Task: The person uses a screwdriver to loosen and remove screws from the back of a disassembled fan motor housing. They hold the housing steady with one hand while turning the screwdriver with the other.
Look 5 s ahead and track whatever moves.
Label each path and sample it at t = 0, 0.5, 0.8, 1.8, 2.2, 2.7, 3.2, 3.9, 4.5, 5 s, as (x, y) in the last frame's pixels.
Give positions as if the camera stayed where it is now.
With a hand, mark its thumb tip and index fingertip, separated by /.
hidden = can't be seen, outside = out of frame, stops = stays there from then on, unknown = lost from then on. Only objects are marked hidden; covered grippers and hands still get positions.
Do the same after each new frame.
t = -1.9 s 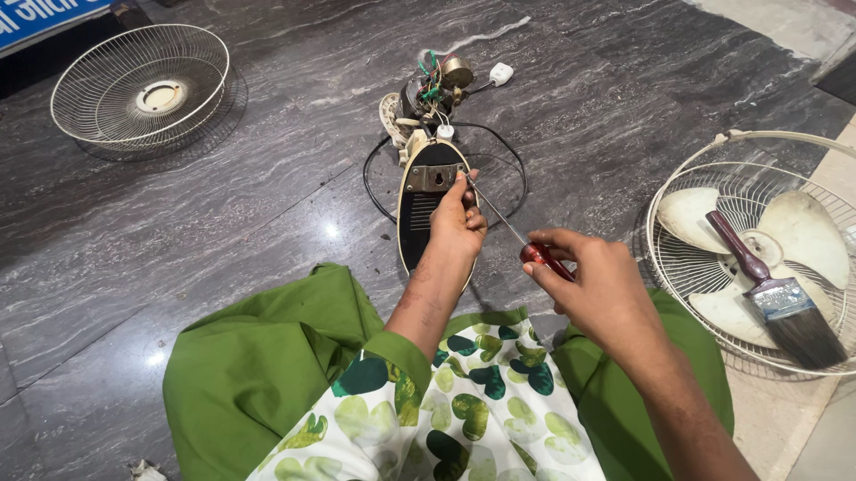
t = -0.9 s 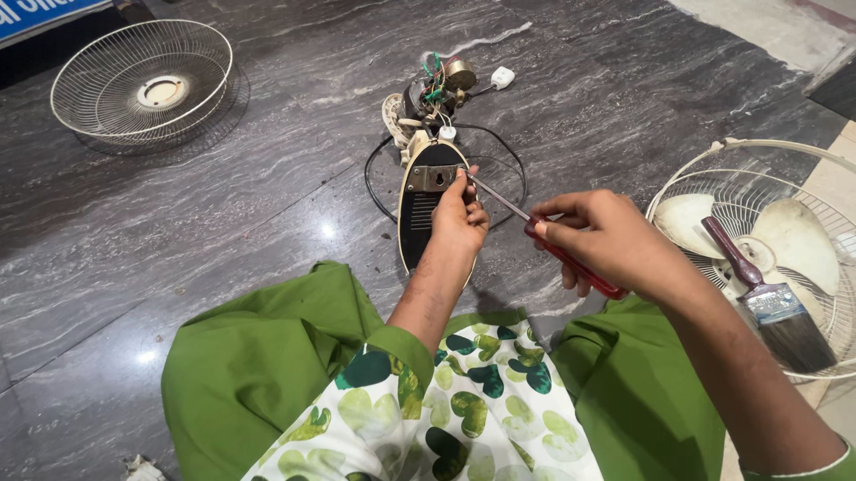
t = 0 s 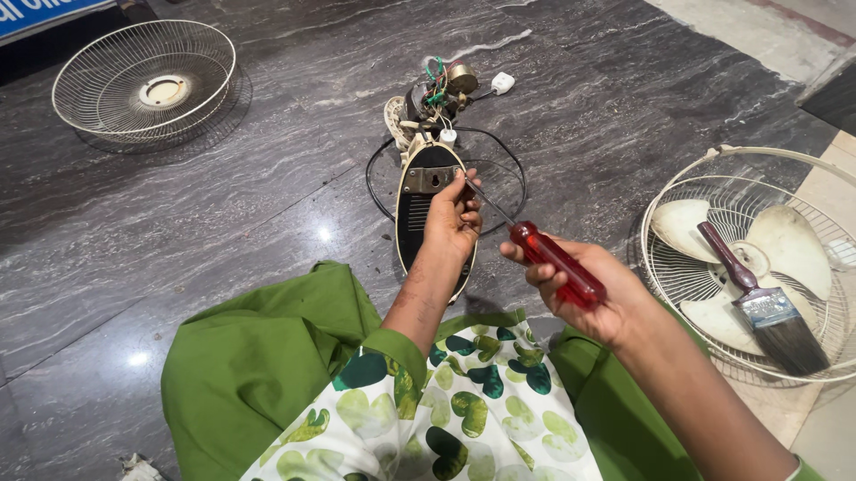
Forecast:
red-handled screwdriver: (528, 238) (524, 245) (525, 228) (504, 180) (497, 203) (525, 188) (500, 193) (504, 154) (498, 165) (508, 170)
fan motor housing with oval base: (431, 188) (432, 188) (433, 187) (429, 178) (431, 176) (437, 175) (439, 173) (436, 165) (437, 167) (431, 173)
left hand: (460, 171)/(472, 172) (459, 170)/(472, 175) (463, 178)/(474, 172) (469, 160)/(477, 162) (464, 155)/(473, 162) (471, 161)/(484, 160) (479, 169)/(492, 168) (486, 142)/(493, 143) (489, 148)/(495, 149) (483, 154)/(491, 155)
right hand: (546, 238)/(517, 238) (542, 296)/(549, 263) (549, 248)/(559, 236) (511, 177)/(541, 183) (500, 244)/(487, 215) (499, 183)/(529, 191) (487, 242)/(503, 178) (490, 172)/(532, 163) (509, 187)/(542, 184) (515, 194)/(533, 181)

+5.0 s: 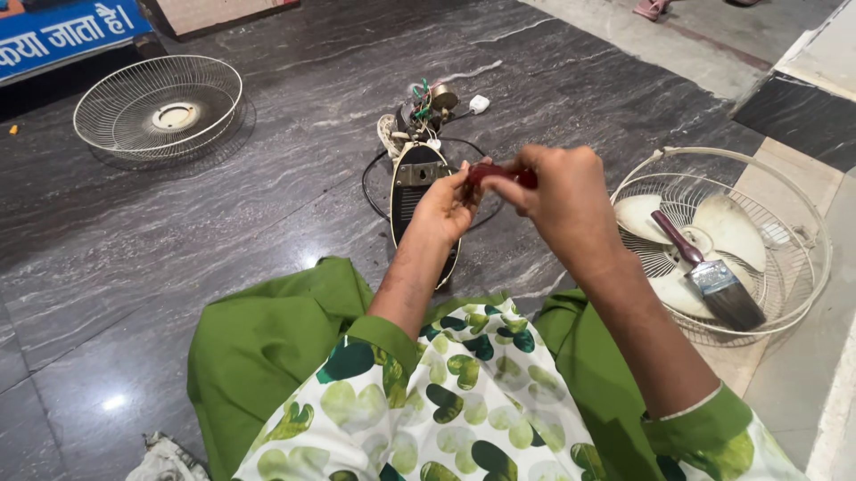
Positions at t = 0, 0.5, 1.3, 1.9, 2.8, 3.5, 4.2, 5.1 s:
red-handled screwdriver: (487, 175) (489, 194) (486, 193) (495, 180) (495, 176) (495, 180) (505, 194) (492, 186)
fan motor housing with oval base: (419, 184) (407, 188) (430, 183) (428, 185) (428, 184) (436, 183) (429, 187) (443, 184)
left hand: (464, 166)/(472, 166) (462, 170)/(471, 178) (461, 176)/(484, 182) (470, 165)/(478, 177) (476, 167)/(483, 174) (471, 177)/(483, 182) (483, 181)/(489, 179) (486, 174)/(494, 180)
right hand: (493, 188)/(508, 177) (521, 221)/(510, 187) (485, 215)/(501, 191) (499, 193)/(509, 172) (499, 168)/(522, 171) (490, 198)/(505, 172) (513, 217)/(517, 184) (476, 199)/(506, 189)

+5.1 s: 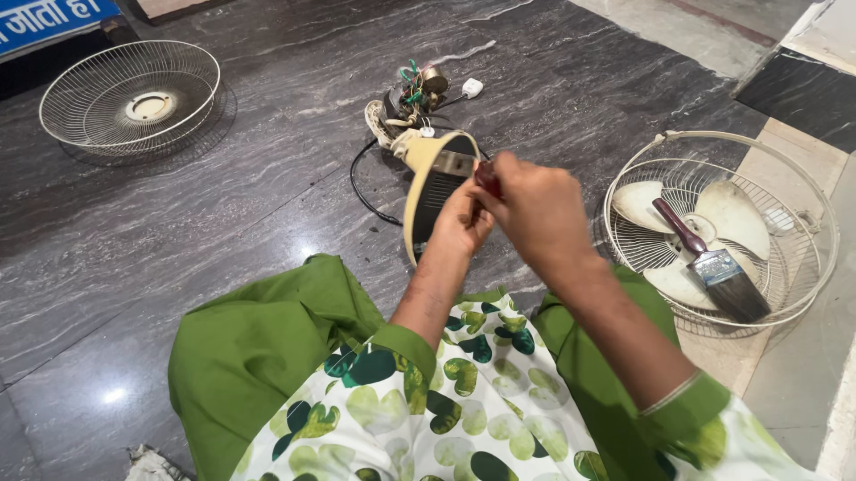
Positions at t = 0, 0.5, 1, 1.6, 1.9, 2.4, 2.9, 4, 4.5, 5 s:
red-handled screwdriver: (487, 175) (521, 169) (544, 171) (541, 171) (537, 174) (535, 179) (527, 185) (517, 188) (525, 193) (531, 188)
left hand: (481, 161)/(490, 167) (452, 190)/(424, 164) (429, 216)/(411, 186) (426, 215)/(408, 185) (425, 216)/(406, 185) (423, 216)/(403, 181) (419, 215)/(401, 181) (418, 207)/(405, 176) stops
right hand: (471, 190)/(502, 180) (521, 173)/(544, 156) (567, 166)/(588, 154) (565, 174)/(588, 166) (560, 177)/(584, 167) (551, 184)/(576, 180) (536, 208)/(547, 177) (519, 197)/(550, 212) (526, 218)/(548, 194) (530, 206)/(559, 192)

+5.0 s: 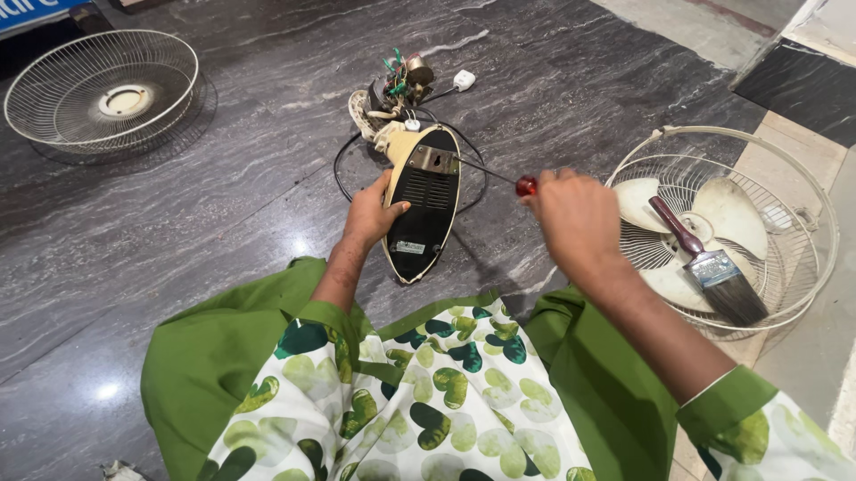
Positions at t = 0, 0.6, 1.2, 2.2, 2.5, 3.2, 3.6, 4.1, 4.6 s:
red-handled screwdriver: (524, 186) (520, 178) (523, 189) (515, 196) (512, 192) (525, 219) (509, 218) (507, 219) (498, 208)
fan motor housing with oval base: (423, 171) (422, 172) (425, 174) (418, 178) (422, 180) (422, 180) (416, 188) stops
left hand: (408, 207)/(396, 171) (407, 207)/(397, 171) (409, 206)/(399, 172) (400, 208)/(387, 173) (402, 208)/(389, 174) (403, 210)/(389, 175) (397, 222)/(386, 188) stops
right hand: (522, 204)/(552, 190) (515, 201)/(540, 188) (517, 212)/(543, 203) (537, 209)/(530, 199) (520, 208)/(534, 197) (521, 228)/(530, 217) (508, 235)/(516, 208) (504, 238)/(512, 208) (505, 229)/(506, 197)

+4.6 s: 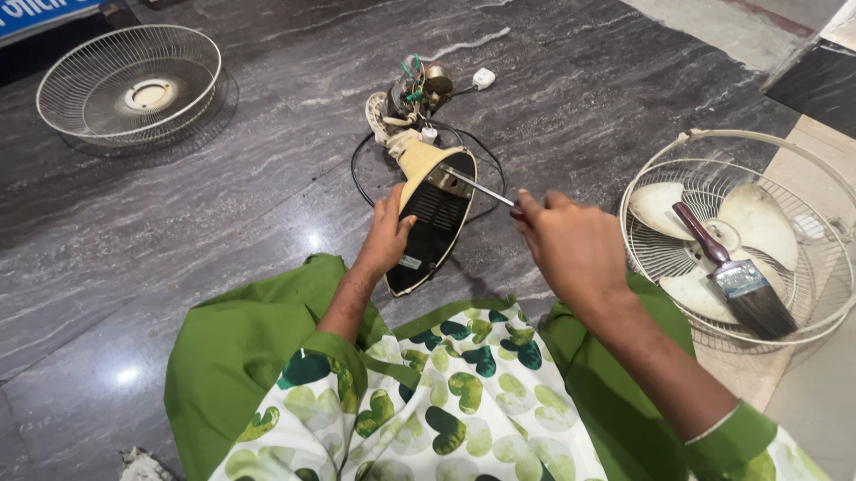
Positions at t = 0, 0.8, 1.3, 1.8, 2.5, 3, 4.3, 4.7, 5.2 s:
red-handled screwdriver: (516, 210) (491, 196) (487, 201) (487, 199) (493, 236) (481, 234) (475, 297) (483, 310) (497, 320)
fan motor housing with oval base: (432, 186) (426, 174) (425, 177) (426, 177) (422, 178) (424, 181) (421, 180) (395, 184) (400, 181)
left hand: (413, 217)/(402, 183) (408, 215)/(391, 166) (405, 220)/(392, 169) (404, 221)/(392, 171) (400, 225)/(387, 174) (401, 226)/(388, 176) (397, 222)/(386, 174) (384, 232)/(361, 196) (394, 227)/(386, 209)
right hand: (523, 231)/(524, 198) (485, 204)/(502, 210) (485, 207)/(502, 220) (496, 197)/(500, 223) (486, 252)/(492, 222) (478, 246)/(476, 220) (476, 321)/(476, 279) (493, 340)/(484, 294) (505, 348)/(498, 302)

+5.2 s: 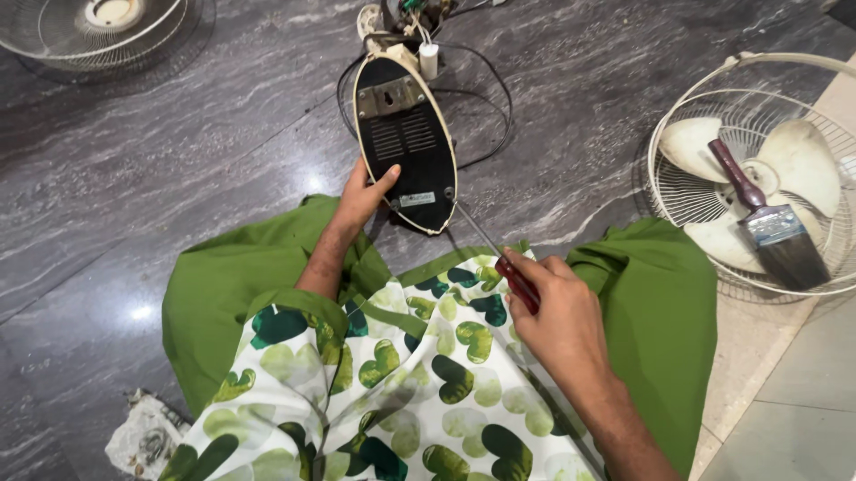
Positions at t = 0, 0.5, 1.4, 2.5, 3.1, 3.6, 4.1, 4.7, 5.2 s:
red-handled screwdriver: (506, 267) (495, 286) (506, 279) (419, 247) (442, 278) (446, 273) (447, 244) (450, 268) (450, 261)
fan motor housing with oval base: (403, 116) (394, 96) (423, 92) (412, 106) (422, 111) (428, 108) (439, 102) (443, 103) (432, 111)
left hand: (397, 168)/(388, 148) (380, 135)/(388, 137) (413, 149)/(408, 135) (407, 161)/(401, 151) (413, 165)/(410, 164) (418, 167)/(412, 166) (435, 185)/(411, 158) (437, 194)/(412, 161) (435, 198)/(412, 167)
right hand: (513, 295)/(507, 248) (505, 320)/(497, 262) (514, 316)/(504, 251) (439, 270)/(434, 256) (436, 300)/(442, 267) (448, 280)/(442, 265) (459, 296)/(454, 246) (451, 280)/(452, 249) (443, 286)/(452, 244)

